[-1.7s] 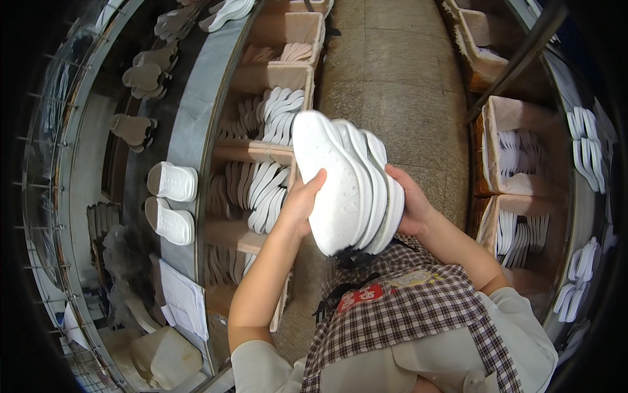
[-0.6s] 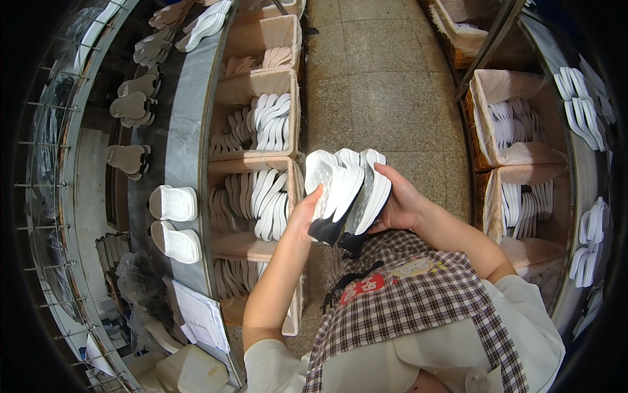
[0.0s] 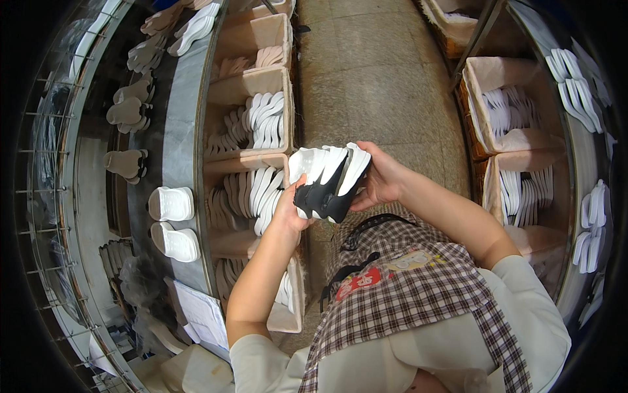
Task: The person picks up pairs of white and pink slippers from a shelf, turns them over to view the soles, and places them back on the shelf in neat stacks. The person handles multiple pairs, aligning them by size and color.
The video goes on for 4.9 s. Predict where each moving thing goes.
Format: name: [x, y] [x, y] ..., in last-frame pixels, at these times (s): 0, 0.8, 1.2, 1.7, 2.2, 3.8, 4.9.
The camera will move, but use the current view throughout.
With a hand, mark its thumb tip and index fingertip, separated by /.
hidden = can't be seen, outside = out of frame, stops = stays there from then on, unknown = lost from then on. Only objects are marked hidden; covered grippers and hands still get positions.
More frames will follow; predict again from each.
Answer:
stack of white and black shoe soles: [329, 183] [326, 185] [325, 186] [303, 150] [292, 139] [299, 167] [286, 171]
left hand: [308, 172]/[325, 168] [303, 173]/[322, 169] [303, 175]/[323, 173] [276, 169]/[294, 150] [284, 167]/[293, 143] [292, 183]/[293, 163] [281, 172]/[291, 154]
right hand: [358, 140]/[337, 166] [355, 144]/[335, 169] [356, 146]/[336, 171] [360, 126]/[322, 137] [360, 154]/[330, 134] [354, 151]/[330, 144] [344, 195]/[332, 156]

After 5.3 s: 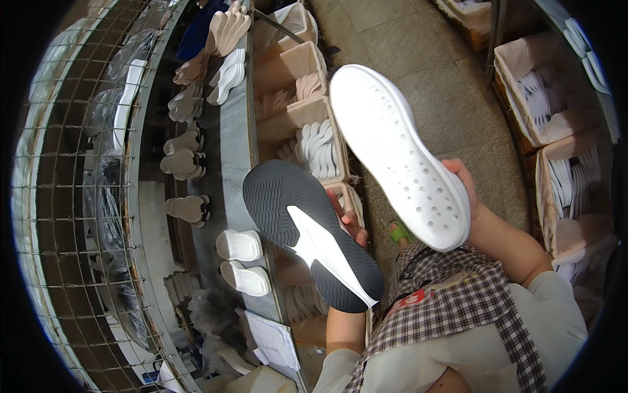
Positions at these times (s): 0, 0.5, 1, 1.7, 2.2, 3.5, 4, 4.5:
stack of white and black shoe soles: [358, 196] [357, 208] [355, 215] [350, 220] [353, 221] [402, 201] [399, 201] [395, 203]
left hand: [310, 238]/[319, 196] [334, 214]/[347, 196] [332, 203]/[341, 187] [333, 206]/[339, 184] [338, 204]/[345, 184] [389, 227]/[359, 228] [393, 230]/[357, 226] [388, 229]/[348, 223]
right hand: [438, 167]/[396, 168] [423, 196]/[386, 185] [414, 177]/[378, 183] [407, 196]/[378, 187] [411, 219]/[382, 179] [411, 203]/[373, 166] stops

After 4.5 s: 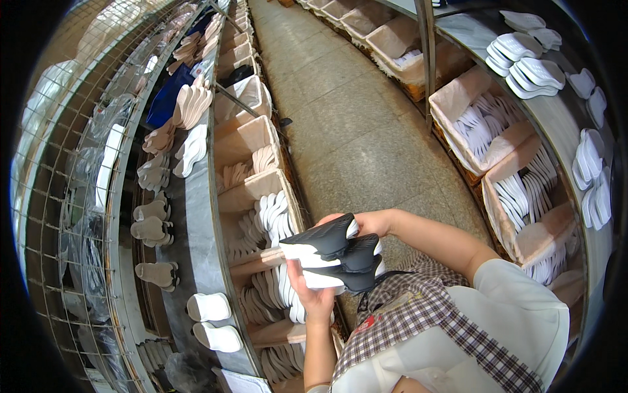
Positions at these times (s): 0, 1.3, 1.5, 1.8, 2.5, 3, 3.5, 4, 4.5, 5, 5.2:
stack of white and black shoe soles: [336, 253] [321, 256] [327, 253] [335, 238] [284, 140] [263, 80] [237, 76] [222, 73] [223, 62] [217, 60] [210, 62]
small white brush: hidden hidden hidden hidden hidden [208, 66] [208, 66] [207, 77] [194, 60] [194, 67] [194, 61]
left hand: [334, 276]/[295, 273] [311, 262]/[318, 246] [314, 255]/[325, 241] [321, 232]/[335, 220] [283, 130]/[298, 121] [260, 78]/[268, 75] [235, 75]/[240, 73] [214, 75]/[217, 75] [216, 65]/[217, 67] [210, 63]/[210, 65] [208, 63]/[207, 65]
right hand: [347, 252]/[316, 229] [329, 250]/[331, 221] [337, 217]/[333, 222] [350, 193]/[342, 208] [309, 99]/[303, 110] [316, 52]/[317, 55] [246, 58]/[244, 60] [215, 76]/[212, 77] [204, 60]/[200, 63] [197, 68]/[198, 70] [195, 63]/[195, 65]

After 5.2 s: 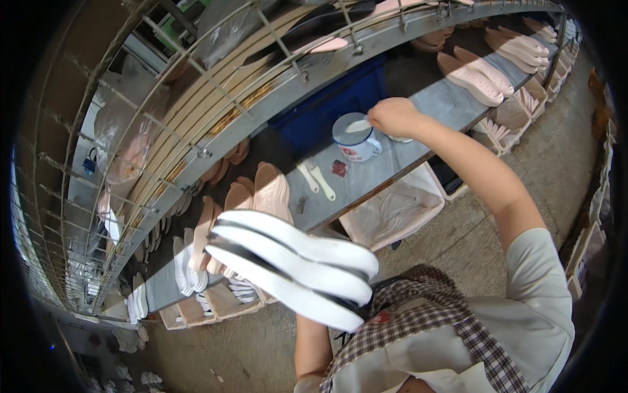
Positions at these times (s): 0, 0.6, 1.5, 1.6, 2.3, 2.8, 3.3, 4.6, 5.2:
stack of white and black shoe soles: [292, 267] [284, 261] [281, 267] [289, 266] [294, 277] [275, 314] outside outside [128, 344]
small white brush: [363, 125] [351, 240] [371, 251] [362, 246] [430, 145] [395, 151] [359, 192] hidden hidden
left hand: [291, 257]/[303, 239] [275, 254]/[288, 234] [274, 258]/[286, 237] [275, 258]/[286, 237] [281, 255]/[295, 232] [261, 301]/[269, 278] [215, 386]/[211, 372] [170, 388]/[171, 384] [131, 337]/[133, 333]
right hand: [370, 119]/[371, 119] [381, 256]/[375, 246] [390, 260]/[383, 250] [391, 260]/[384, 249] [437, 178]/[427, 175] [405, 165]/[399, 155] [335, 256]/[329, 249] [146, 308]/[142, 300] [140, 305]/[139, 301]

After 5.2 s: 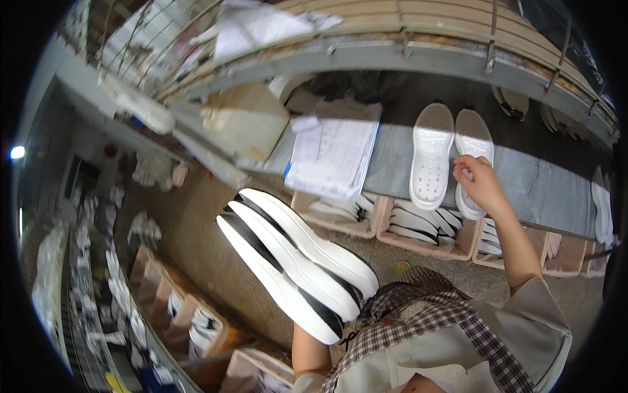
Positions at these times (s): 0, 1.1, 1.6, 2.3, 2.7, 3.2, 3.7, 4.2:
stack of white and black shoe soles: [297, 263] [432, 154] [434, 137] stops
stack of white and black shoe soles: [511, 101] [511, 101] [511, 101] [511, 87] [559, 229] [574, 310] [551, 334] [548, 333]
left hand: [301, 232]/[316, 221] [414, 109]/[420, 118] [436, 72]/[427, 51] [488, 90]/[483, 96] [518, 272]/[510, 251] [573, 284]/[566, 283] [558, 327]/[552, 335] [560, 328]/[553, 337]
right hand: [456, 175]/[456, 165] [468, 320]/[472, 316] [507, 343]/[510, 340] [524, 314]/[527, 310] [555, 261]/[544, 246] [576, 330]/[573, 306] [558, 342]/[545, 331] [553, 337]/[540, 327]

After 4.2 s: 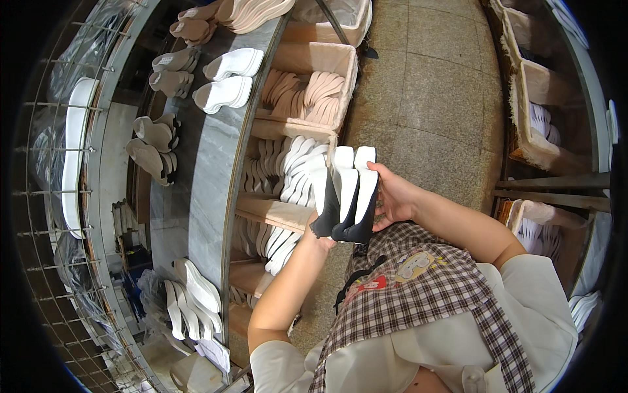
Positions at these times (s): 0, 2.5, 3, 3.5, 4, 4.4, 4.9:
stack of white and black shoe soles: [344, 195] [293, 170] [320, 159] [317, 178] [316, 179] [303, 191] [301, 181]
left hand: [337, 176]/[360, 172] [287, 183]/[295, 162] [313, 199]/[302, 177] [292, 194]/[303, 175] [296, 195]/[293, 172] [283, 192]/[295, 178] [258, 221]/[271, 178]
right hand: [367, 163]/[352, 187] [355, 217]/[347, 160] [360, 205]/[345, 153] [373, 149]/[343, 142] [378, 189]/[350, 156] [369, 212]/[345, 174] [388, 138]/[344, 138]

